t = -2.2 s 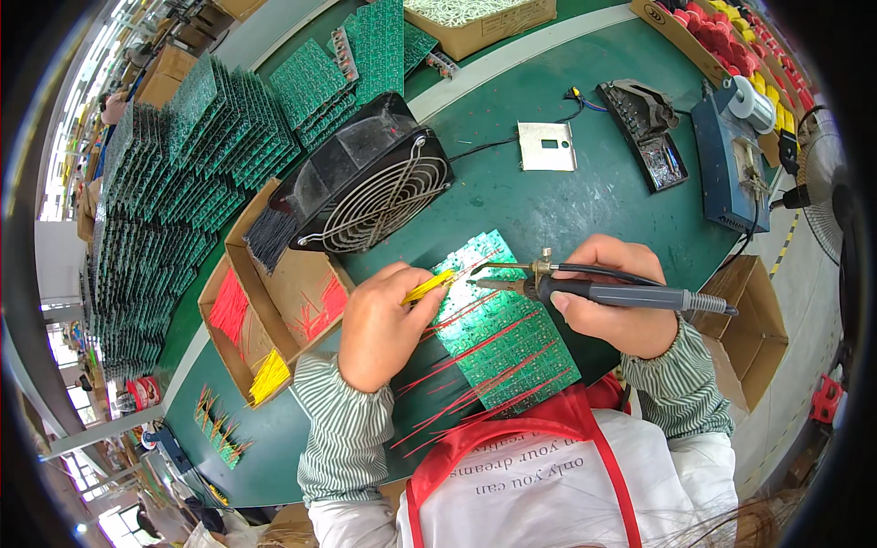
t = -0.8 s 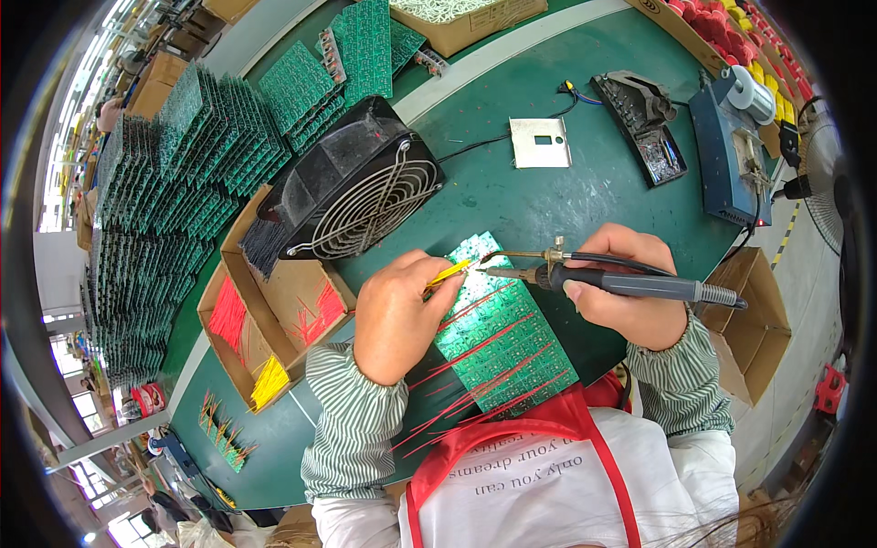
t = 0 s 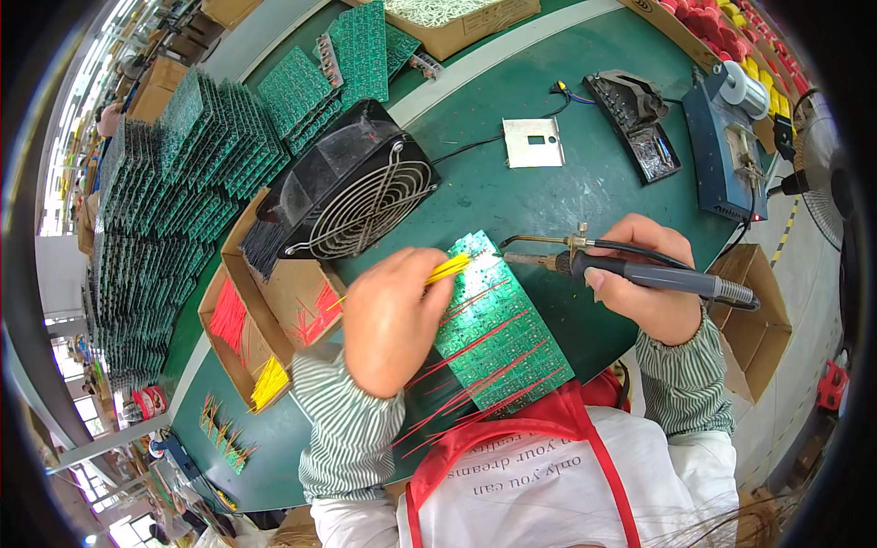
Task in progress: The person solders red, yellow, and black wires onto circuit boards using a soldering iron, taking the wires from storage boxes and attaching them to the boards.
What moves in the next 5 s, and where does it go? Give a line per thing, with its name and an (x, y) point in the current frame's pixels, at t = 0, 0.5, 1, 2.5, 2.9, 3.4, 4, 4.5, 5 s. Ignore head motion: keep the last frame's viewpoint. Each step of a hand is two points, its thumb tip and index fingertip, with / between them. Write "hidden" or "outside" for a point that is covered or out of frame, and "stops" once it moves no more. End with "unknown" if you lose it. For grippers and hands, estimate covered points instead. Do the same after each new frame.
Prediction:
grey soldering iron with solder feed tube: (636, 274) (635, 268) (641, 281) (605, 330) (604, 325) (620, 322) (628, 315) (639, 313) (649, 305)
bunch of yellow wires: (443, 270) (459, 256) (430, 260) (408, 326) (443, 318) (345, 289) (464, 303) (357, 277) (484, 288)
left hand: (440, 272)/(430, 259) (473, 262)/(461, 255) (426, 268)/(415, 260) (411, 331)/(399, 325) (453, 323)/(442, 318) (365, 301)/(356, 298) (472, 312)/(462, 305) (390, 292)/(381, 284) (494, 296)/(483, 290)
right hand: (592, 280)/(598, 260) (590, 274)/(595, 256) (604, 290)/(612, 270) (562, 339)/(573, 318) (562, 334)/(573, 314) (577, 330)/(588, 310) (585, 321)/(595, 303) (601, 319)/(610, 300) (612, 310)/(619, 292)

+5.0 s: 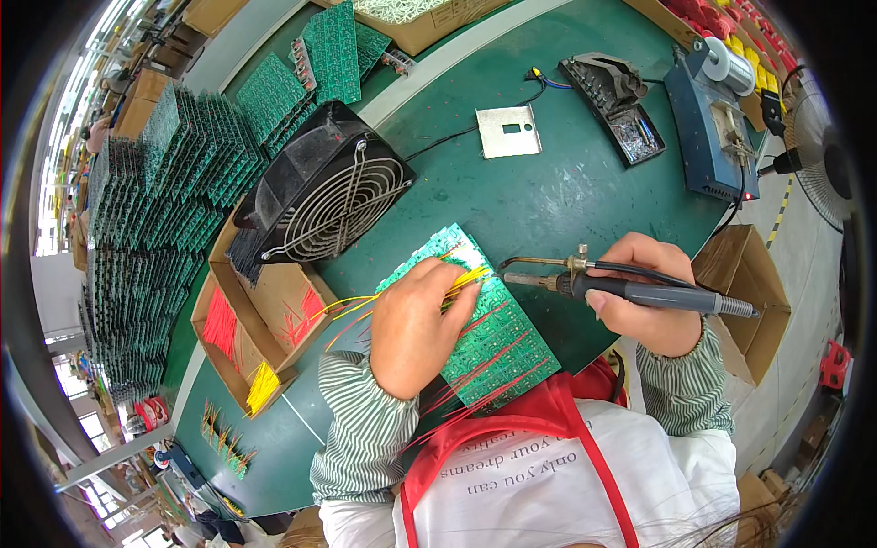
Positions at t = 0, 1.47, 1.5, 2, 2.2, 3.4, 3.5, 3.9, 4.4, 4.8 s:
grey soldering iron with solder feed tube: (633, 292) (588, 363) (587, 362) (589, 360) (596, 360) (622, 348) (625, 344) (628, 338) (635, 337) (649, 331)
bunch of yellow wires: (462, 282) (416, 358) (416, 358) (417, 357) (360, 346) (337, 323) (403, 335) (462, 329) stops
left hand: (472, 290)/(462, 284) (432, 360)/(422, 354) (433, 360)/(422, 355) (434, 359)/(421, 356) (370, 350)/(359, 349) (358, 332)/(347, 331) (407, 342)/(394, 339) (473, 334)/(461, 327) (461, 334)/(452, 327) (457, 325)/(447, 317)
right hand: (594, 298)/(601, 279) (542, 376)/(550, 353) (541, 375)/(549, 353) (544, 374)/(553, 353) (554, 372)/(563, 351) (583, 355)/(594, 334) (587, 353)/(598, 331) (590, 348)/(600, 326) (597, 344)/(609, 323) (612, 338)/(622, 319)

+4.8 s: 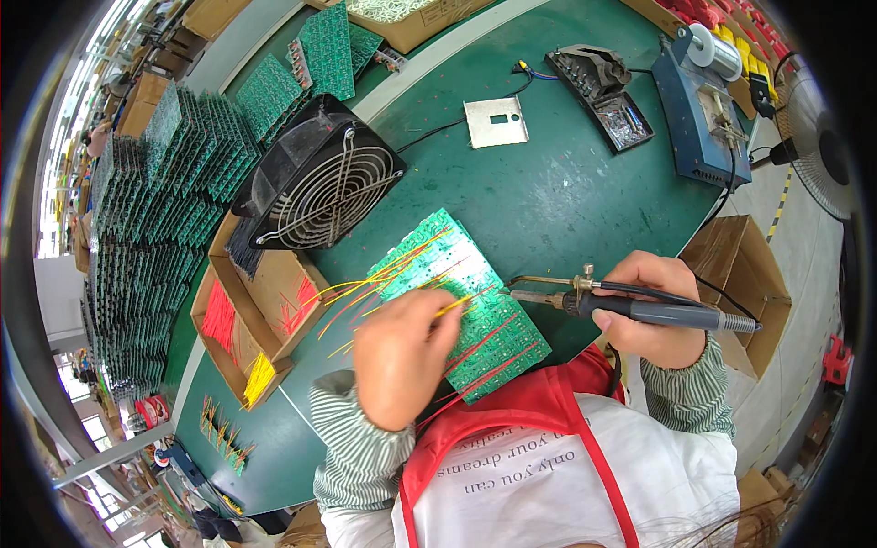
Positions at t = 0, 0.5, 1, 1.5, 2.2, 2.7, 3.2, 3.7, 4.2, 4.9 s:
grey soldering iron with solder feed tube: (639, 310) (639, 305) (646, 310) (617, 377) (587, 370) (607, 369) (613, 359) (619, 362) (636, 328) (642, 340)
bunch of yellow wires: (449, 308) (472, 299) (466, 303) (435, 383) (434, 370) (336, 346) (449, 367) (451, 368) hidden hidden
left hand: (446, 308)/(436, 300) (483, 303)/(473, 297) (465, 307)/(457, 301) (441, 384)/(435, 377) (444, 374)/(435, 369) (359, 362)/(352, 355) (464, 361)/(457, 356) (463, 362)/(458, 357) (375, 350)/(376, 331) (461, 359)/(450, 355)
right hand: (600, 318)/(610, 298) (600, 312)/(610, 294) (612, 316)/(623, 298) (579, 386)/(590, 366) (549, 383)/(557, 366) (568, 382)/(578, 363) (575, 370)/(584, 351) (583, 372)/(592, 353) (617, 344)/(631, 324) (604, 350)/(613, 330)

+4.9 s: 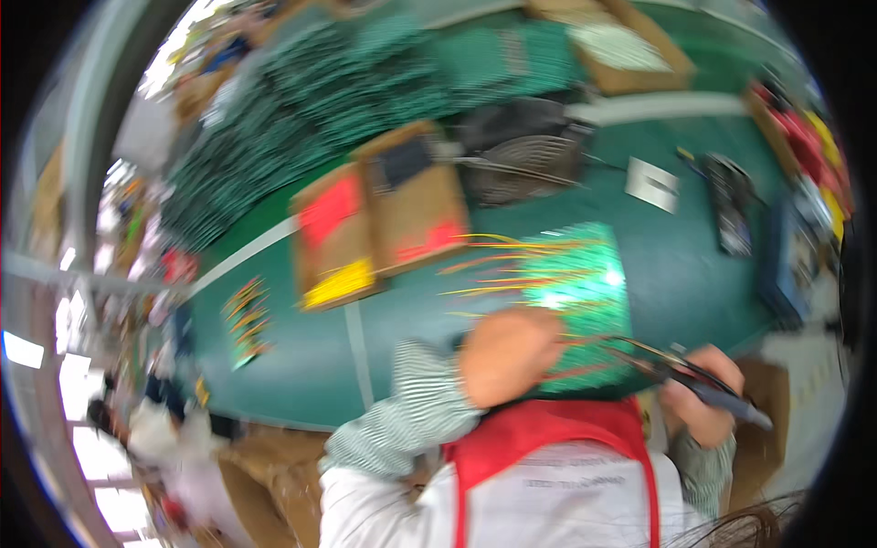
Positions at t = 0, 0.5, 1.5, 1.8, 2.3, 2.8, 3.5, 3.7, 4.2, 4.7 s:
grey soldering iron with solder feed tube: (702, 389) (682, 392) (698, 397) (705, 397) (699, 393) (701, 386) (711, 370) (712, 361) (713, 340) (713, 349)
bunch of yellow wires: hidden (544, 343) (556, 320) (577, 328) (575, 343) (575, 337) hidden hidden hidden hidden
bunch of yellow wires: hidden hidden hidden hidden hidden hidden hidden hidden (359, 256) (301, 291)
left hand: (557, 349)/(549, 342) (565, 347)/(556, 339) (548, 320)/(559, 310) (568, 338)/(574, 321) (587, 347)/(584, 340) (588, 343)/(584, 336) (351, 273)/(348, 258) (367, 269)/(366, 258) (358, 256)/(353, 254) (349, 284)/(351, 276)
right hand: (673, 386)/(683, 375) (654, 389)/(666, 376) (673, 394)/(685, 381) (680, 394)/(691, 382) (674, 388)/(685, 376) (676, 382)/(687, 370) (696, 368)/(703, 360) (705, 354)/(712, 349) (709, 336)/(717, 332) (709, 342)/(715, 337)

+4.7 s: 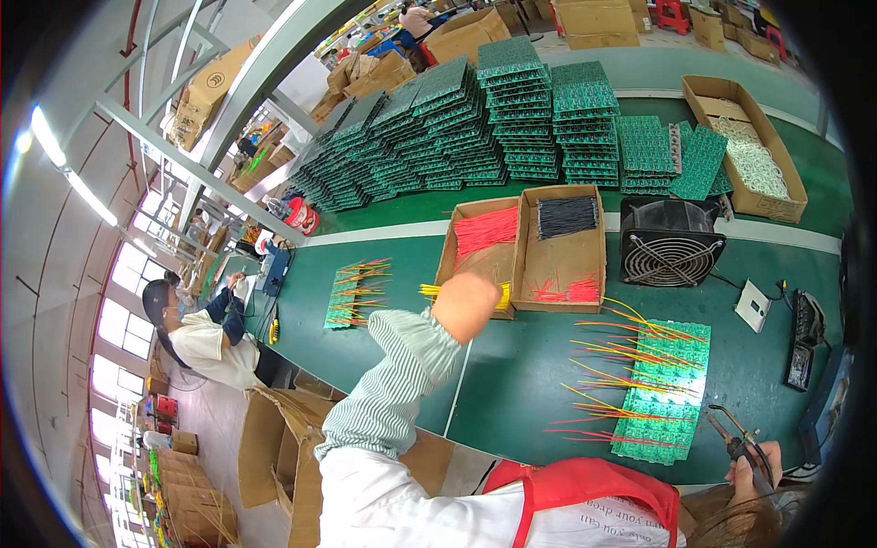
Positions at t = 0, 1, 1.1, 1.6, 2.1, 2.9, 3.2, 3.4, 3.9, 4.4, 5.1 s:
grey soldering iron with solder feed tube: (748, 463) (749, 473) (749, 482) (737, 494) (739, 495) (741, 496) (731, 499) (716, 505) (696, 503) (699, 499) (707, 506)
bunch of yellow wires: (436, 292) hidden hidden (669, 409) (668, 411) (624, 403) (595, 426) (615, 448) (612, 432) (611, 432) (632, 436)
left hand: (482, 302)/(486, 297) (670, 418)/(665, 408) (676, 427)/(672, 417) (672, 421)/(670, 412) (671, 420)/(669, 412) (619, 408)/(620, 399) (598, 426)/(598, 419) (613, 449)/(612, 443) (614, 442)/(613, 432) (613, 442)/(612, 434) (632, 443)/(632, 434)
right hand: (748, 455)/(754, 453) (747, 468)/(753, 465) (742, 477)/(749, 475) (725, 483)/(735, 477) unknown

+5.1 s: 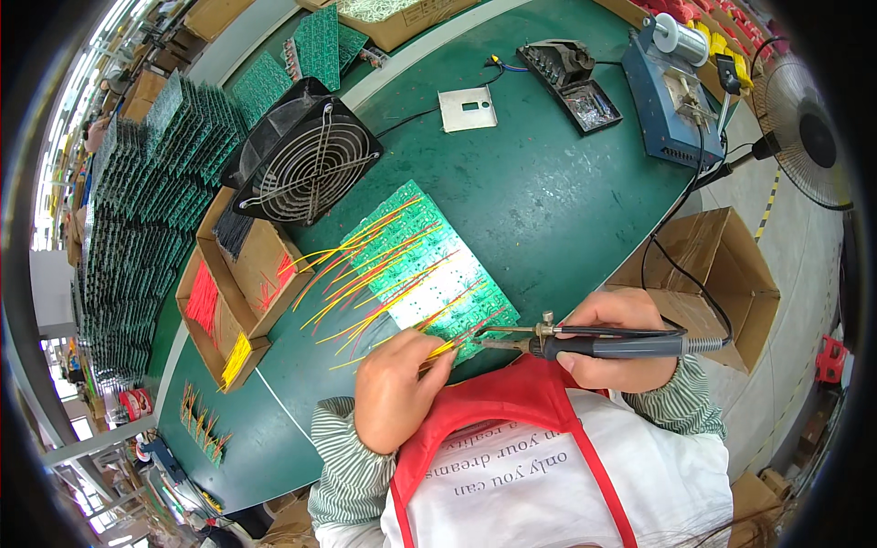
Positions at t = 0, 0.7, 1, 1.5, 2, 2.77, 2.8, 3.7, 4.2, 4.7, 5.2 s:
grey soldering iron with solder feed tube: (600, 347) (608, 342) (622, 337) (619, 333) (635, 330) (638, 321) (638, 321) (630, 280) (614, 236) (573, 200) (570, 198)
bunch of yellow wires: (441, 349) (411, 339) (443, 346) (468, 334) (396, 318) (485, 321) (484, 321) (234, 342) hidden hidden hidden
left hand: (448, 354)/(440, 348) (406, 346)/(397, 338) (440, 348)/(433, 340) (475, 337)/(467, 331) (401, 326)/(394, 317) (493, 324)/(485, 319) (493, 324)/(484, 319) (238, 346)/(230, 340) (245, 275)/(244, 268) (263, 218)/(264, 216) (261, 218)/(261, 217)
right hand: (566, 358)/(576, 341) (573, 353)/(583, 336) (587, 347)/(594, 328) (585, 344)/(592, 325) (599, 342)/(605, 322) (608, 332)/(616, 312) (607, 332)/(616, 312) (604, 290)/(613, 273) (591, 238)/(603, 227) (569, 206)/(577, 194) (568, 205)/(577, 193)

